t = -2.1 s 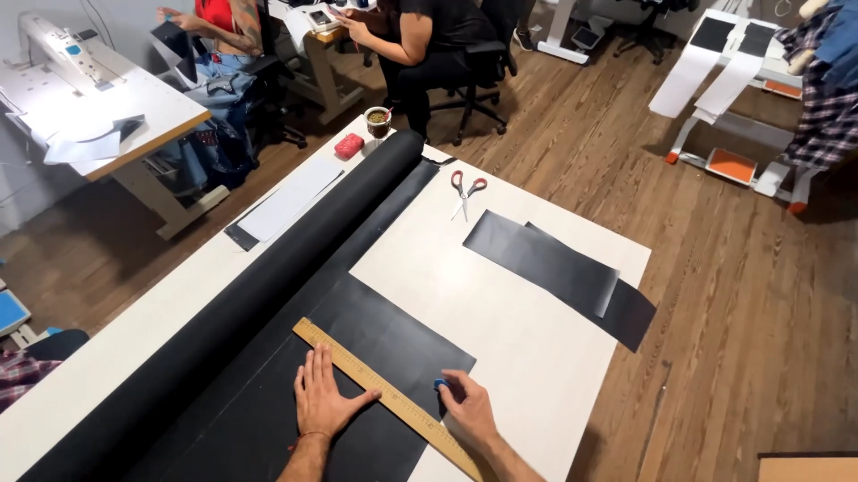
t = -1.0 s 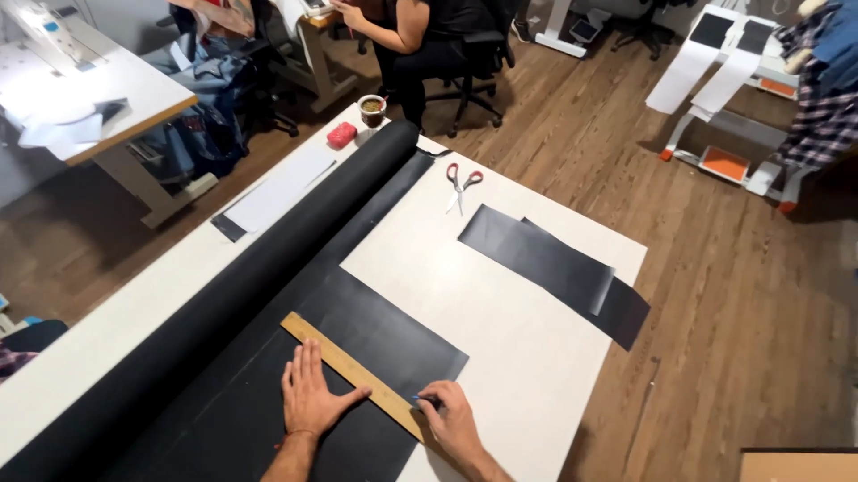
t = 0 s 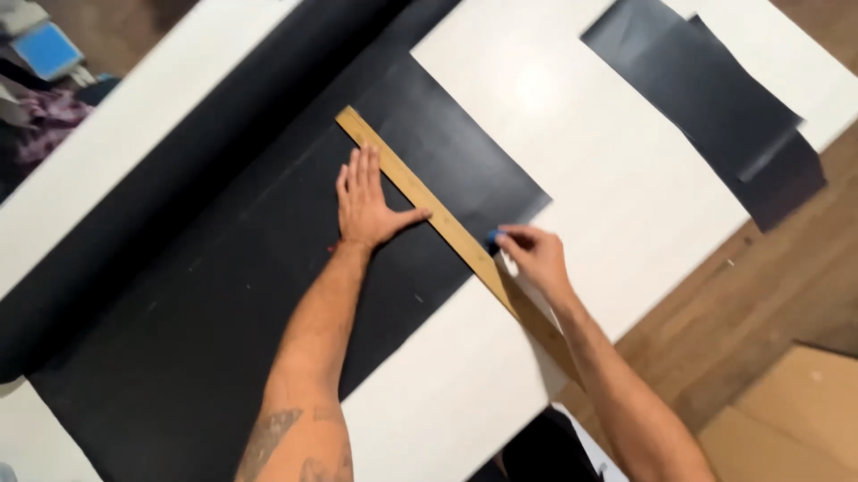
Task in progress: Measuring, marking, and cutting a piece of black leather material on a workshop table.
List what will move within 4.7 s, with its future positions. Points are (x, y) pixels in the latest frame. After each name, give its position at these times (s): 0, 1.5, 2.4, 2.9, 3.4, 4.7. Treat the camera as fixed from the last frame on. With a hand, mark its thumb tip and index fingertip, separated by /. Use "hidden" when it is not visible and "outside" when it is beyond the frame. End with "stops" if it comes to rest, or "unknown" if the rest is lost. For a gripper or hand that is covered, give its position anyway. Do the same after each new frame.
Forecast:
long wooden ruler: (480, 262) (461, 243) (466, 244) (477, 286) (557, 215) (469, 328)
blue tailor's chalk: (493, 238) (394, 133) (509, 150) (622, 274) (737, 401) outside
left hand: (432, 218)/(375, 150) (426, 211)/(369, 140) (428, 211)/(372, 143) (420, 250)/(351, 210) (502, 371)/(457, 333) (333, 465)/(304, 420)
right hand: (496, 239)/(499, 228) (394, 137)/(397, 133) (519, 158)/(518, 164) unknown

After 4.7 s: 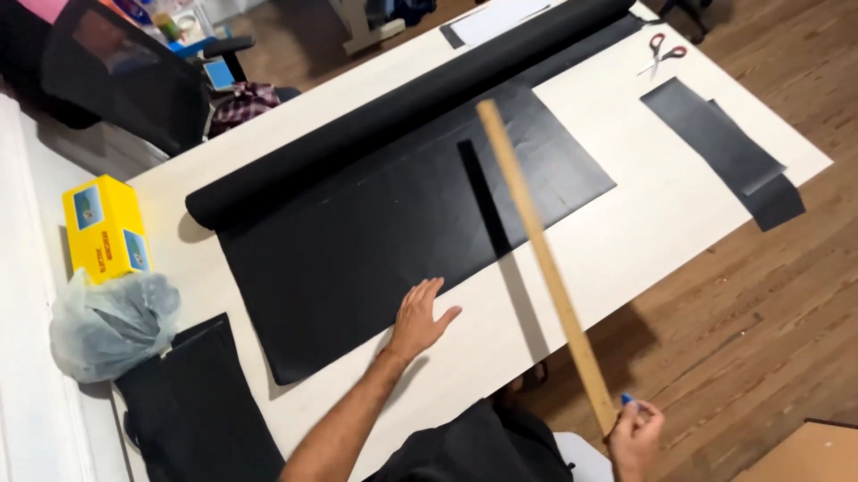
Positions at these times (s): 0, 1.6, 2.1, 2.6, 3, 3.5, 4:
long wooden ruler: (547, 265) (519, 243) (529, 249) (526, 240) (517, 226) (510, 226) (518, 233)
blue tailor's chalk: (627, 400) hidden hidden (681, 342) (508, 148) (452, 137) hidden
left hand: (457, 309)/(440, 279) (483, 189)/(460, 145) (487, 190)/(463, 146) (485, 187)/(462, 143) (482, 184)/(458, 141) stops

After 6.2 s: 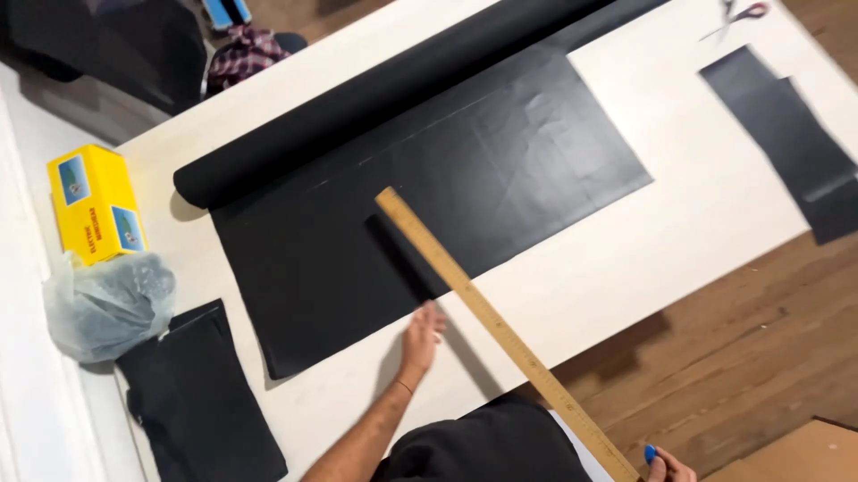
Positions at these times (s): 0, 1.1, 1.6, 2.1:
long wooden ruler: (504, 335) (638, 316) (660, 284) (680, 254)
blue tailor's chalk: (650, 454) outside outside outside
left hand: (429, 309)/(438, 308) (449, 290)/(458, 295) unknown
right hand: (660, 456)/(658, 448) outside outside outside

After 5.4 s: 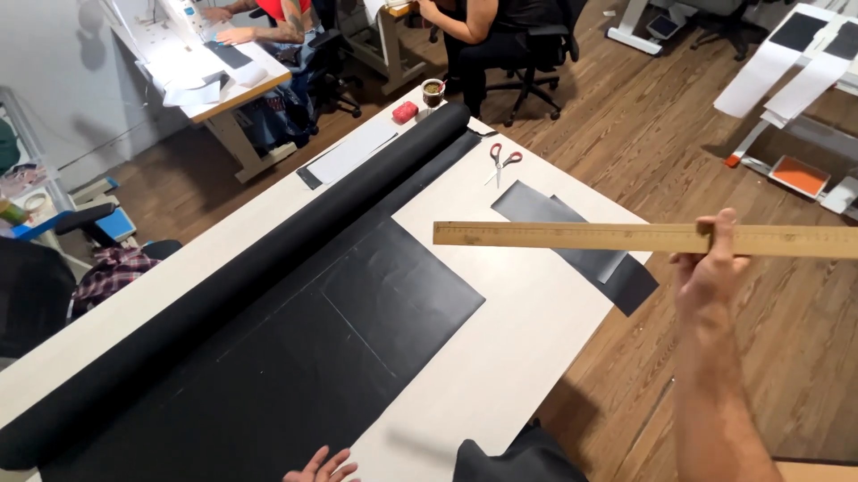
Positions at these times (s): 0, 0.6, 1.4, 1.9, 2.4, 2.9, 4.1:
long wooden ruler: (657, 238) (496, 258) (447, 249) (405, 260) (366, 277) (365, 252) (342, 254)
right hand: (727, 210)/(701, 223) (488, 257)/(485, 253) (424, 279)/(425, 285) (384, 285)/(407, 294) (393, 289)/(379, 261) (390, 255)/(380, 240) (360, 277)/(345, 257)

